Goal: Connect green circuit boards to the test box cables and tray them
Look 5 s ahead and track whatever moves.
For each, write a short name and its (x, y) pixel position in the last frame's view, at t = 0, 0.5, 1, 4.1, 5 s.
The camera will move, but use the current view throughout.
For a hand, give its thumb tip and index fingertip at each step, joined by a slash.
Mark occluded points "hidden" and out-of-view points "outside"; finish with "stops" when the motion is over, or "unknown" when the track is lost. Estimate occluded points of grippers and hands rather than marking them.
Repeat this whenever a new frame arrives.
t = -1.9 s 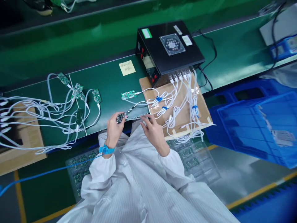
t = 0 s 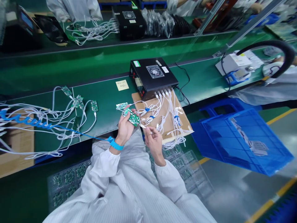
left hand: (131, 111)/(131, 106) (131, 111)/(130, 106) (134, 113)/(131, 107) (134, 117)/(131, 118) (134, 119)/(131, 122)
right hand: (146, 127)/(145, 129) (147, 126)/(145, 129) (148, 126)/(146, 128) (147, 130)/(141, 131) (142, 133)/(138, 134)

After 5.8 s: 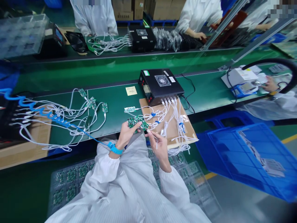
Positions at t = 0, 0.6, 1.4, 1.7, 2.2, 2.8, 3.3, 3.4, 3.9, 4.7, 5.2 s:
bunch of green circuit boards: (137, 123) (139, 123) (139, 124) (137, 122) (140, 121) (137, 128) (126, 117) (132, 121) (138, 120) (137, 121) (138, 126)
white test cable: (148, 132) (151, 131) (150, 134) (151, 133) (149, 135) (146, 138) (148, 135) (148, 134) (150, 131) (150, 134) (150, 137)
white test cable: (162, 133) (162, 133) (162, 133) (161, 133) (154, 131) (149, 128) (146, 126) (146, 125) (153, 125) stops
left hand: (143, 122)/(140, 125) (144, 122)/(142, 128) (145, 124)/(142, 129) (141, 120)/(140, 123) (142, 121)/(143, 122) (137, 131)/(139, 127) (124, 115)/(126, 114) (133, 118)/(134, 117) (141, 119)/(140, 121) (143, 122)/(140, 124) (144, 126)/(141, 128)
right hand: (149, 133)/(146, 131) (151, 133)/(148, 131) (151, 135)/(149, 134) (161, 139)/(158, 137) (152, 137)/(155, 131) (143, 136)/(146, 135) (146, 135)/(146, 130) (145, 130)/(144, 126) (149, 128)/(147, 126) (146, 133)/(145, 132) (149, 128)/(148, 131)

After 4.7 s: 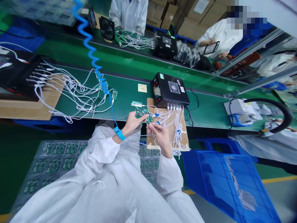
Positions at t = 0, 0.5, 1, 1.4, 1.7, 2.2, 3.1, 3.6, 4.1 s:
bunch of green circuit boards: (143, 114) (143, 118) (139, 123) (140, 120) (140, 120) (144, 121) (144, 122) (144, 122) (139, 111)
white test cable: (151, 128) (150, 131) (147, 135) (149, 132) hidden hidden hidden hidden (140, 130)
left hand: (150, 115)/(145, 117) (150, 118)/(146, 120) (144, 124)/(142, 118) (141, 116)/(145, 116) (145, 116)/(146, 118) (148, 116)/(149, 119) (154, 121)/(151, 123) (150, 118)/(147, 122) (141, 95)/(137, 101)
right hand: (149, 125)/(148, 125) (153, 122)/(150, 126) (137, 133)/(139, 131) (155, 122)/(151, 121) (159, 117)/(158, 113) (153, 119)/(151, 118) (154, 122)/(153, 121) unknown

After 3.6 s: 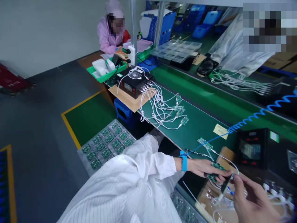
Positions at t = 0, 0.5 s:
bunch of green circuit boards: (217, 173) (214, 155)
left hand: (240, 179)/(225, 177) (230, 142)/(217, 143)

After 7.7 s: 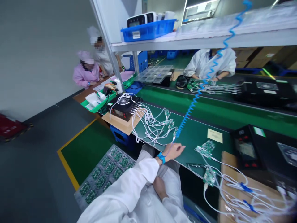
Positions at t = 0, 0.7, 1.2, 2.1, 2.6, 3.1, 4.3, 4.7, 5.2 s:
white test cable: (174, 139) (172, 136) (170, 134) hidden hidden hidden hidden hidden (170, 136)
left hand: (184, 147)/(180, 151) (176, 127)/(178, 129) (175, 122)/(179, 121) (176, 126)/(172, 132) (176, 133)/(174, 134) (175, 138)/(173, 139) (176, 136)/(175, 136) (178, 135)/(176, 132) (160, 130)/(161, 133)
right hand: (153, 173)/(154, 179) (162, 169)/(165, 177) (187, 124)/(176, 125) unknown

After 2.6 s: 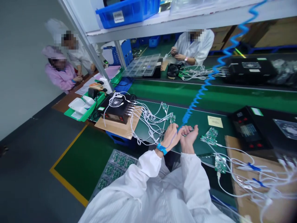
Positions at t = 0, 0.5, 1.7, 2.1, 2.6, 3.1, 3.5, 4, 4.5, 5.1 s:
left hand: (182, 129)/(180, 129) (180, 133)/(178, 134) (182, 131)/(180, 131) (183, 130)/(180, 127) (163, 128)/(164, 130) (162, 124)/(163, 125) (161, 127)/(158, 129) (160, 122)/(157, 125) (158, 120)/(156, 126) (158, 119)/(158, 124)
right hand: (196, 123)/(190, 131) (191, 122)/(187, 128) (197, 115)/(193, 120) (197, 109)/(194, 119) (163, 125)/(164, 133) (169, 121)/(162, 126) (160, 120)/(156, 128) (158, 116)/(158, 126) (157, 115)/(156, 125) (159, 114)/(158, 123)

